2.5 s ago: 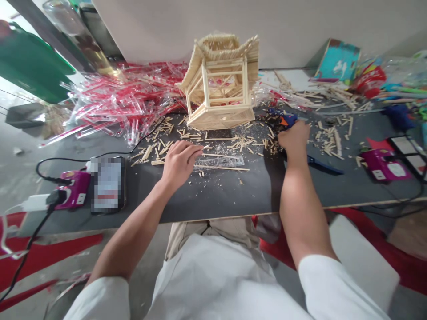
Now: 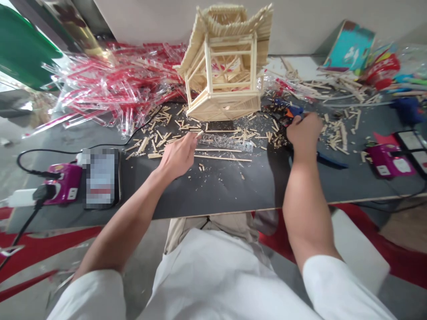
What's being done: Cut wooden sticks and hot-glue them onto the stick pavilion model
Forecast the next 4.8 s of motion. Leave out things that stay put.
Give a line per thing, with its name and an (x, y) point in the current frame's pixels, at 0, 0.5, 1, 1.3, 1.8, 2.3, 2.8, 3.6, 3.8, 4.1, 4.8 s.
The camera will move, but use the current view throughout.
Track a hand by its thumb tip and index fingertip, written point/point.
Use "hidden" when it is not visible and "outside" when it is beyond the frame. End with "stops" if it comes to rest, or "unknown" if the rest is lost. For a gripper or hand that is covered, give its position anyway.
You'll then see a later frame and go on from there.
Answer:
blue hot glue gun: (294, 113) (317, 91) (279, 107) (257, 117) (254, 118) (255, 118) (288, 105) (286, 123) (285, 122) (288, 125) (288, 125)
short wooden stick: (198, 135) (202, 137) (202, 139) (204, 141) (206, 142) (205, 141) (205, 141) (206, 140) (204, 140) (203, 137) (202, 137)
right hand: (296, 120)/(302, 116) (304, 108)/(308, 101) unknown

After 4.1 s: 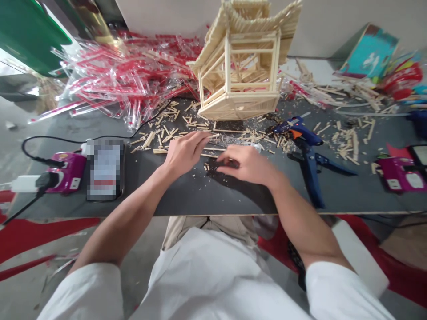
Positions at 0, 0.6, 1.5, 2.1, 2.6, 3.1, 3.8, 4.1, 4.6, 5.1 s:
short wooden stick: (211, 135) (209, 135) (211, 136) (214, 143) (220, 149) stops
tiny wooden stick piece: (208, 166) (208, 166) (224, 152) (238, 140) (230, 148) (227, 148) stops
left hand: (207, 140)/(211, 136) (206, 139)/(208, 138) (206, 140)/(209, 140) (210, 147)/(215, 142) (211, 149)/(219, 148) (204, 148)/(219, 149) (202, 149)/(218, 150) (202, 149)/(219, 149) (205, 148)/(220, 148) (209, 147)/(219, 148)
right hand: (222, 167)/(223, 163) (208, 169)/(208, 169) (215, 163)/(213, 165) (238, 137)/(241, 138) (231, 144)/(233, 144) (229, 148)/(231, 143) stops

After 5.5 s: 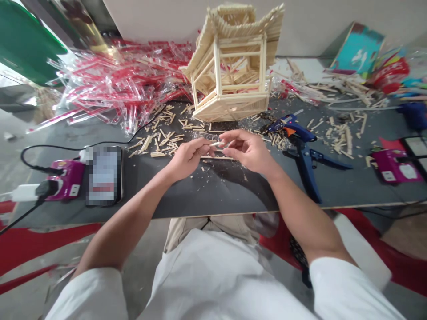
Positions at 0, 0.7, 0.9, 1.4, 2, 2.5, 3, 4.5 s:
tiny wooden stick piece: (220, 143) (218, 140) (218, 140) (218, 142) (218, 143) (218, 143) (219, 144) (212, 138)
left hand: (209, 146)/(214, 151) (215, 150)/(213, 158) (217, 151)/(215, 159) (215, 151)/(217, 159) (214, 152)/(216, 158) (215, 152)/(216, 159) (213, 151)/(215, 155) (212, 147)/(219, 149)
right hand: (222, 153)/(220, 138) (221, 143)/(223, 143) (221, 142)/(223, 143) (222, 145)/(222, 145) (222, 146)/(222, 146) (222, 145)/(222, 146) (218, 154)/(223, 141) (239, 132)/(236, 131)

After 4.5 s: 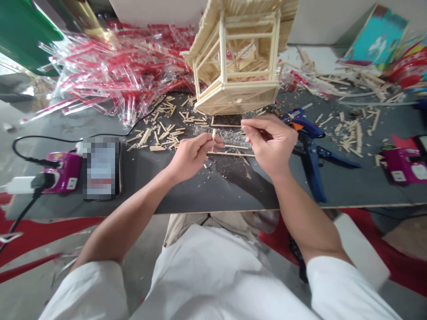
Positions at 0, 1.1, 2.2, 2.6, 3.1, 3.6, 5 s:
blue hot glue gun: (304, 123) (304, 123) (304, 123) (302, 122) (301, 122) (318, 96) (252, 120)
short wooden stick: (214, 139) (215, 147) (199, 128) (192, 123) (193, 125) (195, 125) (201, 131)
tiny wooden stick piece: (214, 132) (214, 133) (191, 109) (182, 104) (182, 107) (186, 110) (194, 115)
left hand: (215, 141)/(221, 144) (221, 146)/(223, 149) (202, 125)/(203, 125) (193, 118)/(195, 118) (196, 120)/(196, 120) (199, 123)/(193, 123) (205, 128)/(200, 129)
right hand: (244, 126)/(241, 124) (230, 136)/(230, 132) (257, 120)/(251, 120) (280, 111)/(281, 111) (286, 129)/(311, 110) (301, 116)/(311, 104) (250, 134)/(251, 113)

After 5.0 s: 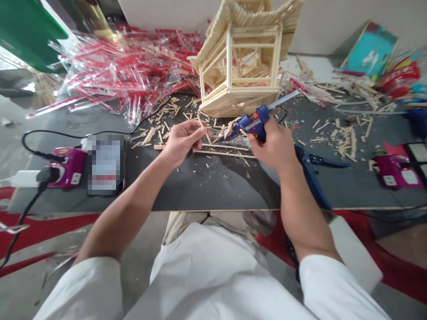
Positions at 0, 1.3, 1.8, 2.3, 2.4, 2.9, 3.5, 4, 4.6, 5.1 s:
blue hot glue gun: (254, 123) (253, 123) (312, 97) (298, 119) (293, 126) stops
tiny wooden stick piece: (199, 116) (198, 112) (200, 113) (200, 115) (200, 115) (199, 114) (201, 116) (203, 119) (204, 120) (206, 122)
tiny wooden stick piece: (207, 165) (207, 165) (207, 165) (207, 165) (207, 165) (207, 165) (218, 151) (216, 147) (213, 148) (213, 148)
right hand: (252, 136)/(253, 116) (252, 136)/(253, 113) (290, 118)/(306, 99) (294, 137)/(300, 125) (291, 138)/(300, 125) (213, 170)/(207, 167) (215, 153)/(220, 153) (216, 147)/(218, 147) (213, 150)/(215, 149) (212, 151)/(214, 151)

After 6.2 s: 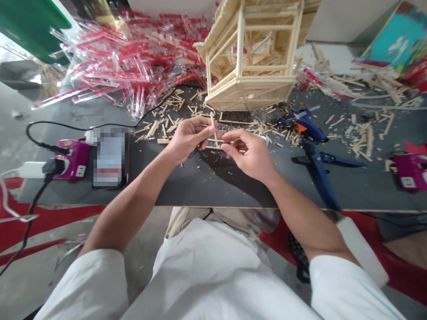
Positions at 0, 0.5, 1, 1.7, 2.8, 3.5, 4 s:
right hand: (221, 147)/(223, 140) (222, 147)/(223, 142) (221, 146)/(221, 150) (216, 154)/(222, 153) (221, 147)/(222, 150) (222, 150)/(228, 148) (221, 152)/(224, 150)

